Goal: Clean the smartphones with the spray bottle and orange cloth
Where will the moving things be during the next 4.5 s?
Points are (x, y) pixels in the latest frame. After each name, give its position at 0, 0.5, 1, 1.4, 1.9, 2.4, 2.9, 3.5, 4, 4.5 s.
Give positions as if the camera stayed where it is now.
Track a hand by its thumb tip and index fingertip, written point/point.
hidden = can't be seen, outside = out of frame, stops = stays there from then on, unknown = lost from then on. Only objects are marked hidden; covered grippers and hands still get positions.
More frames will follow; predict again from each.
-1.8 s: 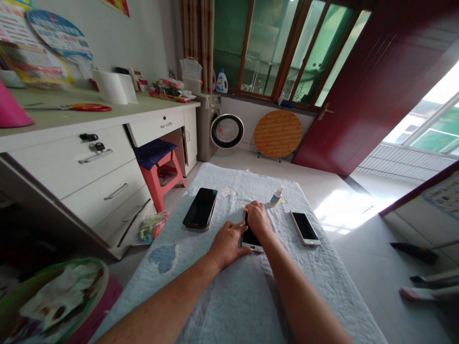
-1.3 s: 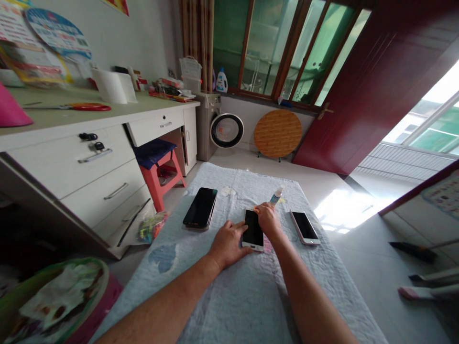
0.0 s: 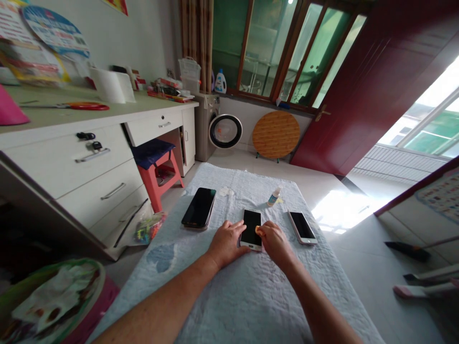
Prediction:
orange cloth: (258, 230) (255, 212) (240, 211) (252, 208) (240, 211) (242, 218) (243, 209) (258, 207) (247, 208) (253, 208)
right hand: (261, 232)/(257, 238) (258, 211)/(254, 214) (243, 209)/(240, 215) (255, 208)/(251, 210) (242, 209)/(239, 213) (245, 218)/(241, 221) (244, 208)/(242, 212) (261, 207)/(257, 207) (250, 208)/(246, 210) (255, 208)/(251, 209)

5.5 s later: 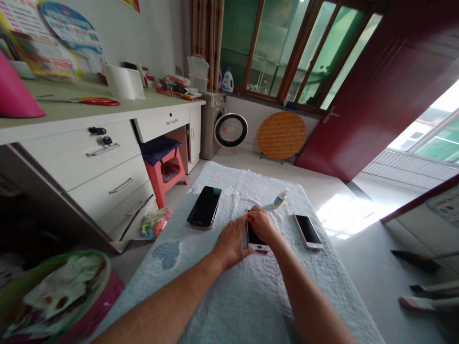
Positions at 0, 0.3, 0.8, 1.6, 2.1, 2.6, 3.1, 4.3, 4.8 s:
white and pink smartphone: (256, 234) (256, 224) (257, 226) (258, 230) (258, 230) (257, 228) (257, 229) (261, 239) (258, 230)
orange cloth: (250, 218) (249, 235) (256, 245) (261, 209) (266, 229) (259, 246) (260, 247) hidden (248, 207)
left hand: (253, 249)/(251, 219) (251, 248)/(249, 215) (255, 249)/(252, 228) (255, 250)/(253, 229) (254, 250)/(252, 227) (256, 249)/(253, 227) (255, 249)/(253, 228) (255, 250)/(255, 240) (255, 252)/(255, 241)
right hand: (250, 217)/(246, 224) (251, 235)/(248, 242) (258, 244)/(254, 251) (262, 210)/(258, 211) (268, 231)/(263, 233) (263, 248)/(258, 250) (264, 247)/(258, 252) (248, 231)/(248, 235) (250, 208)/(247, 213)

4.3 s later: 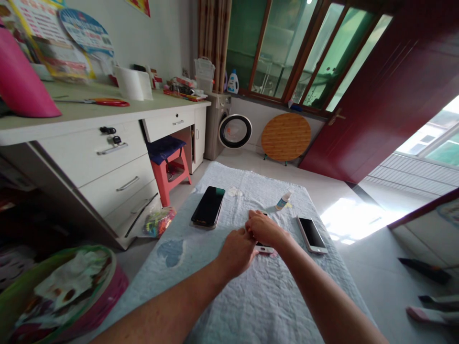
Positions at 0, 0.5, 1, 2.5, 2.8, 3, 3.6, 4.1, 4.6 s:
white and pink smartphone: (263, 241) (261, 232) (261, 231) (261, 231) (260, 231) (260, 229) (252, 223) (250, 216) (250, 217)
orange cloth: hidden (250, 208) (263, 210) (274, 234) (274, 233) (275, 229) (267, 230) (263, 233) (263, 233)
left hand: (257, 252)/(257, 241) (257, 253)/(257, 242) (258, 251)/(258, 242) (258, 251)/(259, 237) (258, 251)/(258, 236) (264, 254)/(259, 231) (251, 242)/(255, 220) (247, 226)/(246, 213) (243, 225)/(246, 217)
right hand: (251, 232)/(250, 236) (253, 209)/(250, 214) (264, 209)/(262, 212) (274, 234)/(271, 238) (272, 233)/(269, 237) (275, 229)/(271, 230) (267, 229)/(260, 221) (262, 233)/(255, 226) (262, 233)/(257, 230)

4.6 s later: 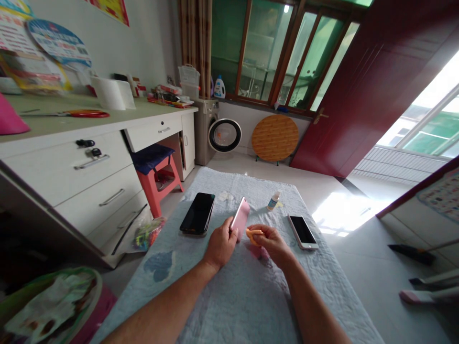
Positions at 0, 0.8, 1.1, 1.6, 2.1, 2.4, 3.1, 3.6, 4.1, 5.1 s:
white and pink smartphone: (240, 220) (247, 223) (247, 223) (247, 227) stops
orange cloth: (254, 235) (257, 233) (256, 233) (257, 233) (257, 233) (257, 232) (250, 221) (241, 219) (245, 212) (245, 209)
left hand: (234, 229)/(237, 221) (246, 244)/(246, 221) (243, 246)/(247, 224) (239, 248)/(249, 229) (237, 246)/(246, 232) (243, 242)/(249, 234) (244, 248)/(247, 238) stops
right hand: (252, 236)/(248, 232) (255, 231)/(251, 231) (255, 231)/(252, 231) (254, 232)/(252, 232) (254, 230)/(253, 232) (252, 231)/(253, 233) (252, 221)/(247, 225) (241, 218)/(239, 223) (248, 211)/(244, 216) (247, 209)/(244, 213)

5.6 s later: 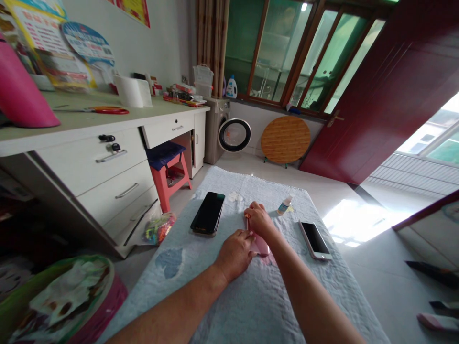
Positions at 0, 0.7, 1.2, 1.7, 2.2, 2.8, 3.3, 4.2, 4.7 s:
orange cloth: (247, 215) (247, 226) (249, 214) (252, 211) (260, 213) (248, 211) (260, 212) (265, 220) (264, 216)
left hand: (256, 251)/(257, 238) (256, 255)/(257, 242) (255, 256)/(256, 244) stops
right hand: (247, 215)/(245, 219) (247, 227)/(245, 231) (250, 212)/(246, 216) (254, 210)/(251, 213) (261, 212)/(259, 215) (251, 210)/(246, 212) (263, 212)/(258, 213) (267, 219)/(264, 225) (267, 215)/(263, 218)

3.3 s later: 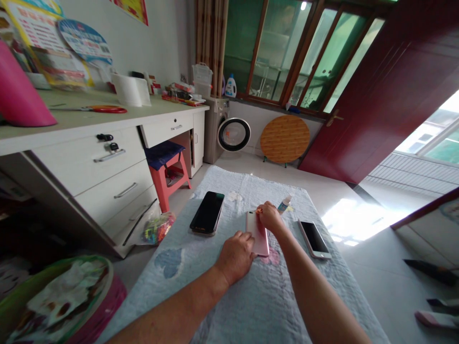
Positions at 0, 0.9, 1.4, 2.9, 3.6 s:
orange cloth: (259, 211) (264, 219) (263, 216) (270, 241) (265, 218)
right hand: (262, 211)/(257, 213) (266, 218)/(263, 224) (266, 214)/(263, 218) (274, 242)/(269, 250) (267, 215)/(266, 219)

